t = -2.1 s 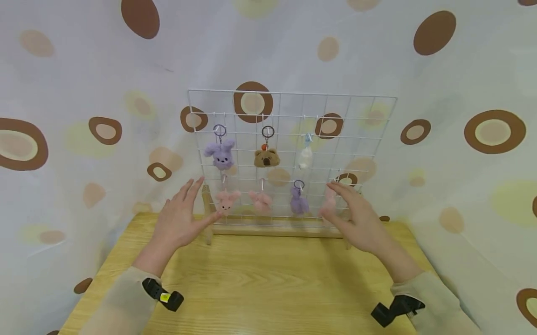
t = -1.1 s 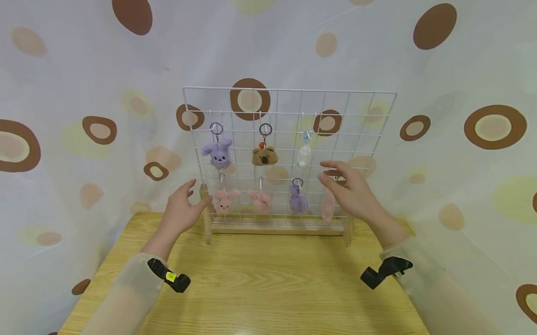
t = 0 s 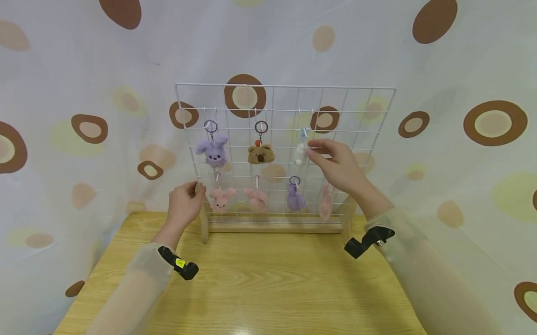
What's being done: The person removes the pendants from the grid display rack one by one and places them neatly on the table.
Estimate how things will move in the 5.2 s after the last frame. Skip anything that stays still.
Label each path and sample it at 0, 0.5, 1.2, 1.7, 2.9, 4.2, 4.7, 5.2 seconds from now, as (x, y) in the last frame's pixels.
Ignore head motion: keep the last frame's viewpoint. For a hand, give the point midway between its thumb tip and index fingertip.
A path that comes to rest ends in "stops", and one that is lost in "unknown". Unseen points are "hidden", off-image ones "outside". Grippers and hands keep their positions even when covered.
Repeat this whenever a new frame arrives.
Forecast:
white plush dog keychain: (300, 154) (300, 154) (294, 155) (294, 156) (305, 168) (321, 220) (326, 239) (333, 257)
right hand: (312, 149) (309, 145) (305, 142) (302, 140) (311, 152) (327, 201) (331, 220) (337, 237)

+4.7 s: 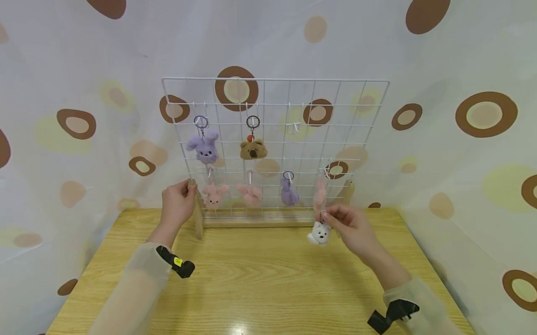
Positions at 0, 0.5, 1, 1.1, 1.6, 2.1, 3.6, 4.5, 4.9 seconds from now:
white plush dog keychain: (320, 234) (327, 250) (330, 257) (330, 258) (327, 252) (324, 251) stops
right hand: (325, 215) (331, 231) (333, 236) (332, 236) (329, 232) (322, 231) (317, 230) (294, 201) (283, 183)

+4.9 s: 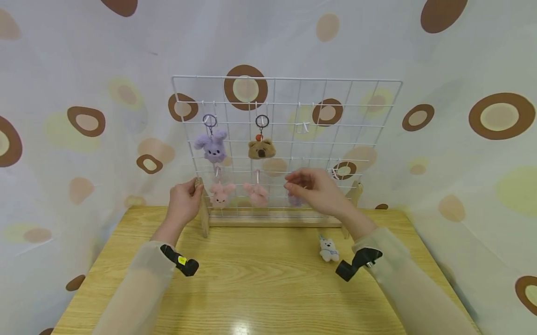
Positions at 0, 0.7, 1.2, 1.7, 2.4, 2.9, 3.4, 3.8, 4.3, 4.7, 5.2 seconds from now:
brown plush capybara keychain: (262, 150) (262, 150) (262, 150) (260, 151) (262, 153) (262, 160) (267, 192) (283, 212) (292, 229) (296, 239) (302, 250)
right hand: (291, 183) (275, 153) (270, 139) (267, 132) (267, 129) (269, 137) (277, 170) (293, 192) (302, 210) (305, 222) (311, 234)

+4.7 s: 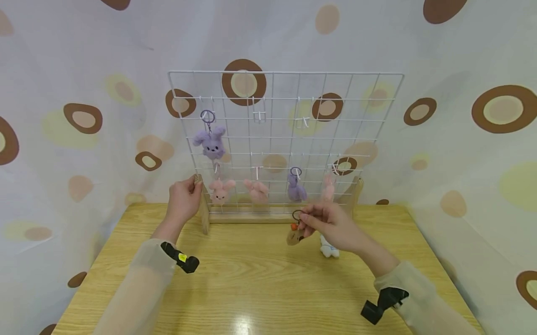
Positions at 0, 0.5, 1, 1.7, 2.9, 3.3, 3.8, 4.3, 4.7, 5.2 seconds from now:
brown plush capybara keychain: (295, 235) (302, 247) (307, 262) (307, 254) (304, 249) stops
right hand: (305, 218) (311, 231) (317, 244) (313, 237) (308, 226) (307, 227) (293, 214) (285, 192) (275, 178) (260, 166)

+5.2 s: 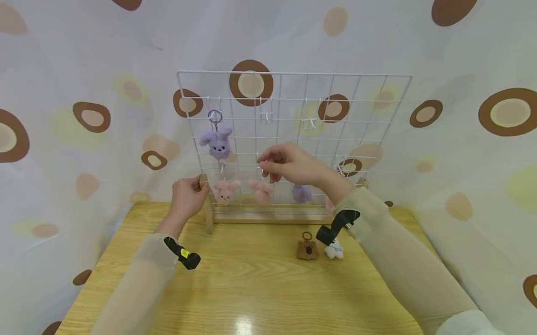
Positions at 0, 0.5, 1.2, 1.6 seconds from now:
right hand: (266, 166) (246, 152) (229, 135) (226, 130)

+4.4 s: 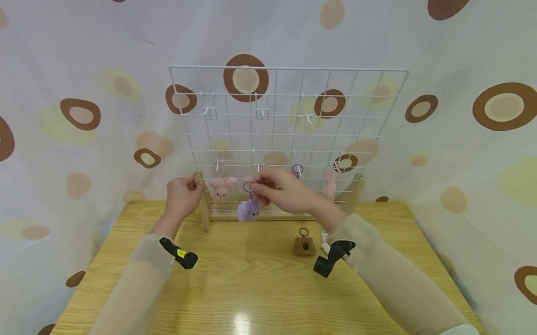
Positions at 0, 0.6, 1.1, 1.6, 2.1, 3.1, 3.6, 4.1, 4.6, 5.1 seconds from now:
purple plush bunny keychain: (248, 211) (261, 229) (275, 243) (279, 252) (285, 258) (273, 251) (275, 248) (276, 244) stops
right hand: (259, 190) (271, 208) (283, 225) (289, 236) (294, 243) (281, 232) (283, 226) (283, 223) (286, 221) (294, 221)

